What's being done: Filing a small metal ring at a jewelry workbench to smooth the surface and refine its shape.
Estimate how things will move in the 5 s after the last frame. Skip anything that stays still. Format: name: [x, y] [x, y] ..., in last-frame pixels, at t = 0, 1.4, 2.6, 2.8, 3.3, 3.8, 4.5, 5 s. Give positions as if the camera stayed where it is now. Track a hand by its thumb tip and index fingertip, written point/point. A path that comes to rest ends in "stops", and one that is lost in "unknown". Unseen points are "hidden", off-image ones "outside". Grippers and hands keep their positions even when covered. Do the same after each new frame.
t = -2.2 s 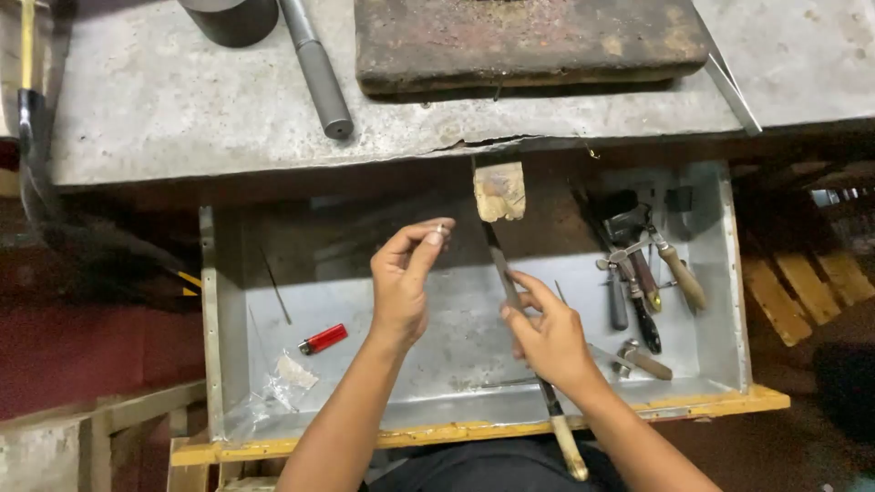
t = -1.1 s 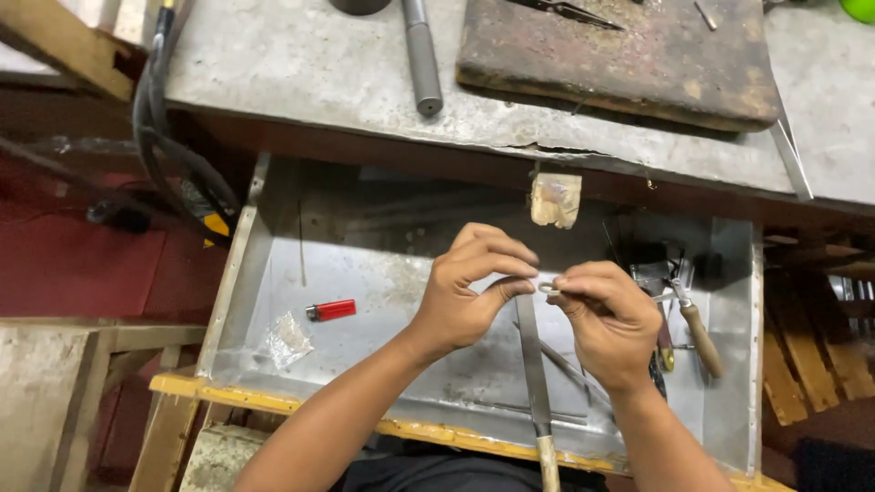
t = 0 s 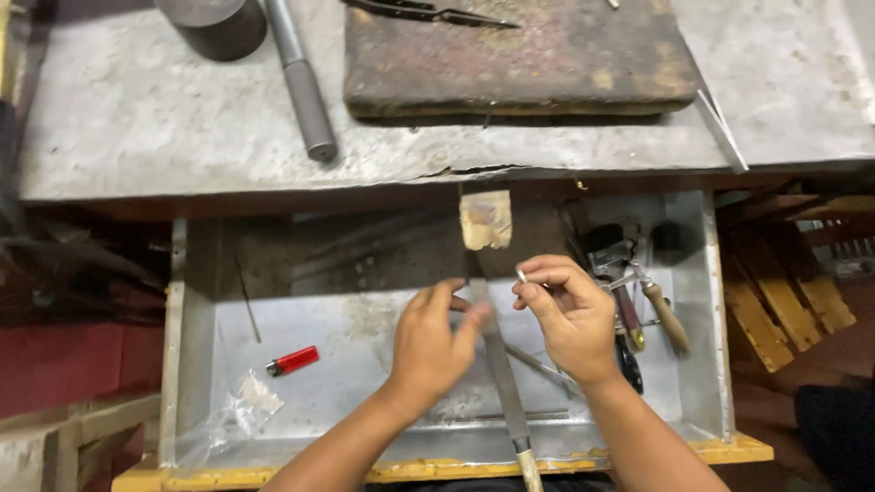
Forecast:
small silver ring: [521, 277] [445, 318] [459, 293] [461, 290] [454, 307] [447, 325] [453, 354] [446, 353]
large flat file with wooden handle: [503, 380] [430, 362] [434, 359] [435, 357] [433, 360] [424, 362] [411, 358] [411, 358]
left hand: [487, 306]/[465, 281] [430, 398]/[424, 340] [431, 399]/[429, 338] [431, 399]/[431, 339] [431, 409]/[428, 354] [432, 376]/[415, 337] [445, 356]/[440, 341] [444, 361]/[435, 342]
right hand: [528, 284]/[525, 281] [454, 319]/[443, 306] [449, 347]/[440, 334] [463, 295]/[460, 289] [461, 295]/[466, 287] [451, 329]/[447, 327] [468, 347]/[472, 336] [470, 337]/[466, 333]

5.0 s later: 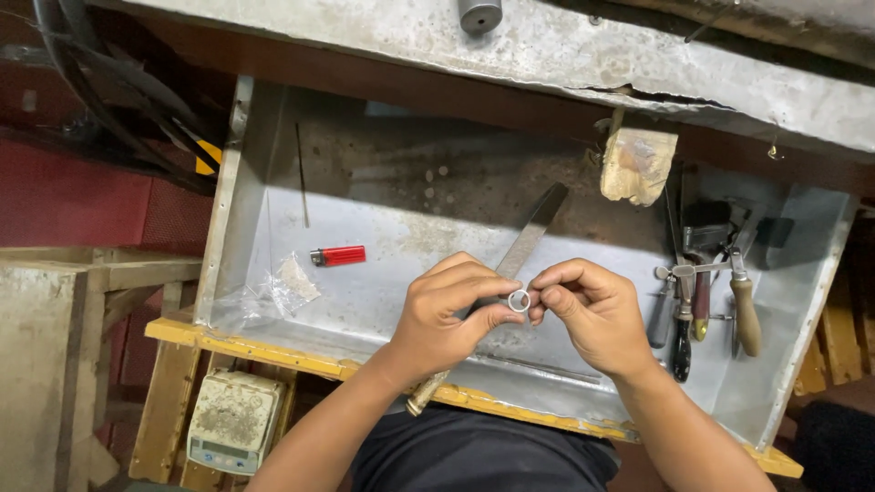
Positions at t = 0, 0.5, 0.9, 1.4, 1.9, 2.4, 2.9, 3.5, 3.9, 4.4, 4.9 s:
small silver ring: [520, 301] [514, 300] [513, 302] [512, 305] [499, 279] [501, 279] [497, 287] [492, 296] [488, 321] [448, 295] [500, 277]
large flat file with wooden handle: [489, 298] [489, 298] [489, 298] [489, 298] [489, 298] [483, 298] [486, 301] [489, 297] [497, 305] [559, 320] [644, 339]
left hand: [524, 310]/[521, 289] [519, 308]/[514, 289] [517, 309]/[512, 296] [505, 295]/[507, 306] [455, 260]/[476, 250] [495, 322]/[478, 287] [484, 334]/[484, 298] [485, 309]/[486, 284] [487, 317]/[490, 315] [450, 306]/[445, 299] [503, 288]/[504, 268]
right hand: [543, 289]/[536, 283] [528, 302]/[531, 293] [525, 305]/[532, 289] [517, 303]/[517, 297] [507, 280]/[497, 276] [505, 275]/[499, 271] [514, 270]/[513, 263] [509, 302]/[497, 290] [509, 304]/[526, 295] [546, 327]/[539, 310] [620, 370]/[615, 327]

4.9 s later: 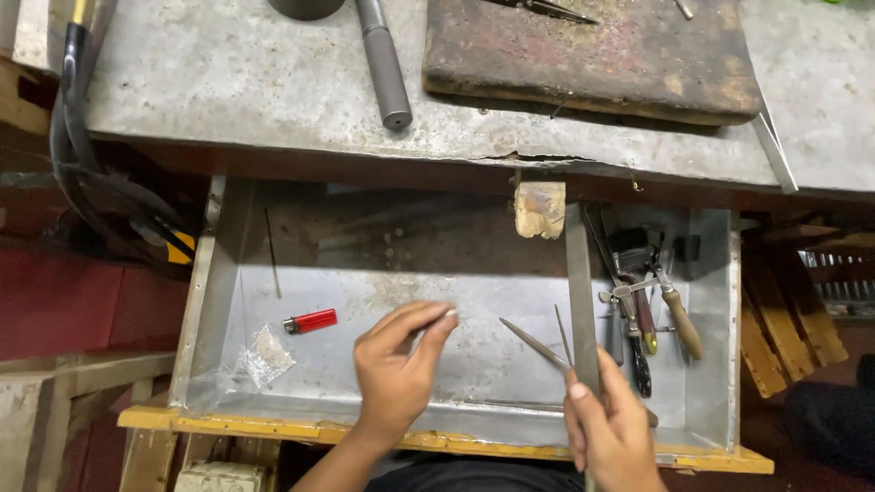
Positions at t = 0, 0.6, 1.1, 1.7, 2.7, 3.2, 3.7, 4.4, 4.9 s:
small silver ring: [450, 314] [519, 235] stops
large flat file with wooden handle: [585, 353] [570, 344] [566, 340] [562, 342] [558, 349] [560, 348] [569, 343] [568, 358] [567, 355]
left hand: [454, 323]/[453, 306] [515, 238]/[513, 225] [513, 238]/[504, 237] [517, 243]/[505, 239] [522, 247]/[514, 234] [525, 246]/[515, 230] [522, 245]/[512, 236] [518, 245]/[507, 240] [516, 246]/[508, 242]
right hand: [574, 385]/[565, 348] [572, 388]/[580, 332] [576, 370]/[555, 341] [573, 373]/[550, 349] [572, 382]/[552, 344] [571, 381]/[550, 348] [599, 381]/[566, 364] [574, 390]/[582, 351] [575, 390]/[582, 344]

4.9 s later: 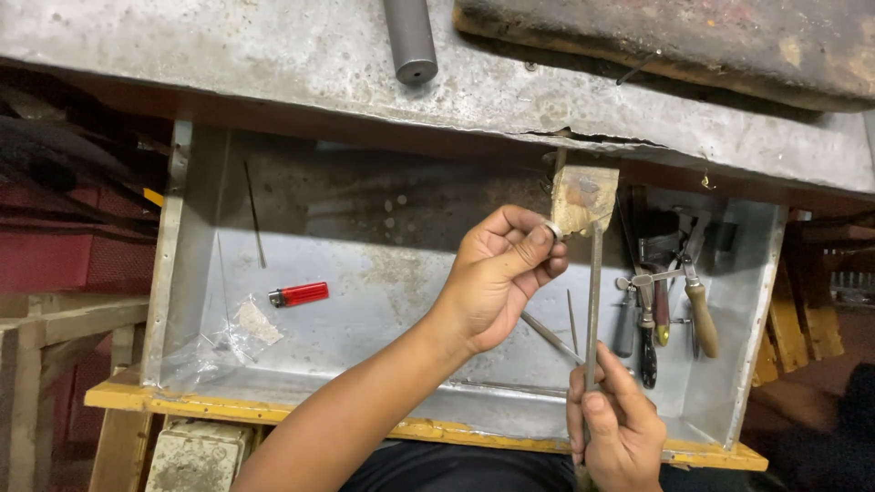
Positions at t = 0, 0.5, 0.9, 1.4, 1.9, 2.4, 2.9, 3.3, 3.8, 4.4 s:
large flat file with wooden handle: [591, 364] [585, 363] [584, 364] [580, 366] [584, 364] [622, 327] [594, 358] [591, 350] [593, 352] [585, 367]
left hand: [548, 238]/[538, 232] [543, 232]/[535, 233] [544, 235]/[533, 224] [549, 234]/[539, 213] [553, 231]/[540, 225] [552, 237]/[534, 226] [544, 233]/[542, 218] [546, 236]/[539, 232] stops
right hand: [593, 397]/[604, 346] [589, 396]/[599, 343] [589, 397]/[598, 344] [581, 391]/[592, 348] [580, 389]/[595, 349] [610, 353]/[634, 314] [594, 384]/[610, 340] [588, 381]/[601, 335] [595, 386]/[605, 338] [583, 390]/[597, 348]

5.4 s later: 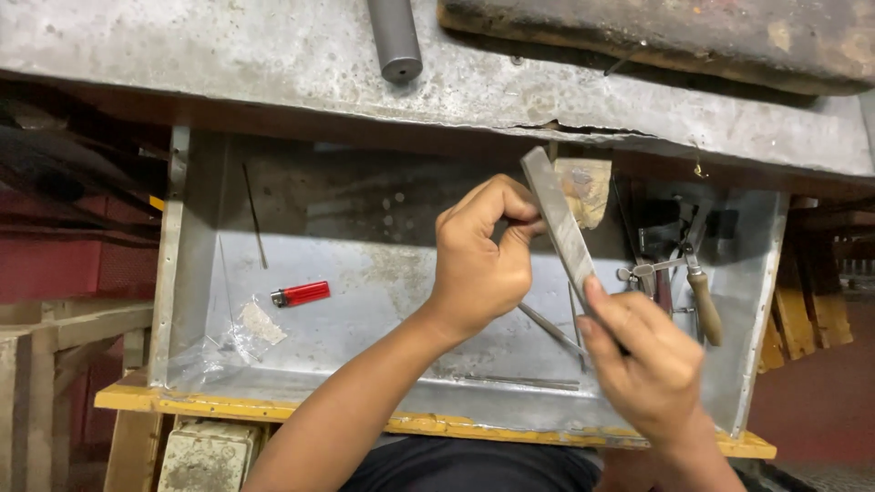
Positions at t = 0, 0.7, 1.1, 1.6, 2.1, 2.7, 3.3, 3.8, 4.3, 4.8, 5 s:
large flat file with wooden handle: [593, 301] [620, 310] [587, 328] [590, 356] [596, 346] [578, 362] [595, 350] [617, 306] [590, 291] [586, 318] [612, 308]
left hand: [529, 215]/[525, 235] [538, 215]/[530, 228] [533, 218]/[527, 233] [530, 221]/[531, 230] [549, 221]/[547, 221] [550, 221]/[537, 222] [545, 216]/[534, 224] [544, 218]/[531, 226] [535, 218]/[527, 233] [540, 217]/[529, 236] [542, 215]/[526, 228]
right hand: [581, 320]/[591, 288] [610, 330]/[625, 298] [578, 344]/[590, 316] [584, 373]/[597, 344] [587, 368]/[593, 339] [574, 381]/[584, 348] [588, 371]/[599, 341] [608, 333]/[618, 304] [578, 307]/[587, 280] [575, 333]/[586, 307] [603, 326]/[617, 300]

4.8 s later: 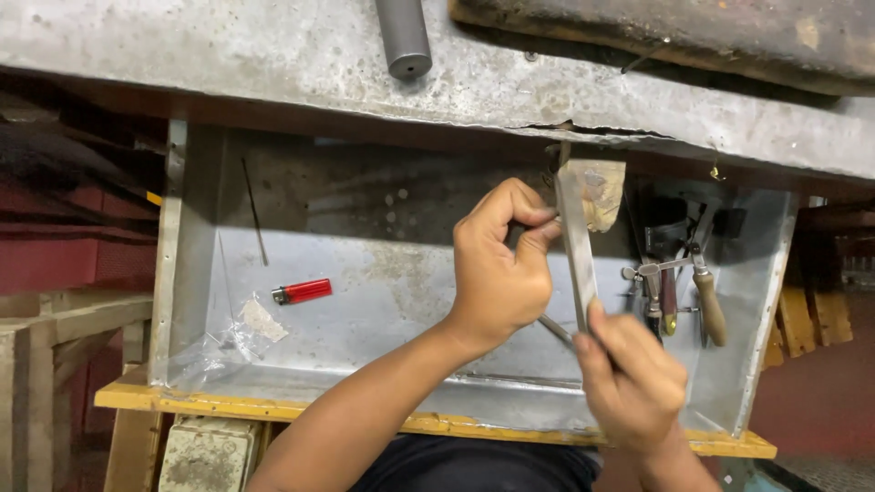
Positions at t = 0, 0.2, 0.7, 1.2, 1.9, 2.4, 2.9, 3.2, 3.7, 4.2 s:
large flat file with wooden handle: [591, 320] [618, 310] [594, 293] [609, 363] [586, 360] [590, 314] [592, 353] [608, 290] [598, 294] [596, 333]
left hand: [547, 218]/[536, 237] [549, 216]/[533, 229] [533, 221]/[526, 241] [560, 238]/[555, 230] [550, 230]/[540, 219] [551, 221]/[534, 227] [552, 218]/[533, 227] [547, 215]/[526, 231] [540, 219]/[528, 243] [543, 220]/[535, 241]
right hand: [580, 335]/[591, 309] [608, 328]/[623, 302] [580, 311]/[589, 285] [601, 384]/[613, 352] [581, 378]/[593, 345] [581, 329]/[591, 307] [584, 364]/[596, 341] [598, 305]/[606, 279] [584, 309]/[591, 286] [584, 345]/[595, 320]

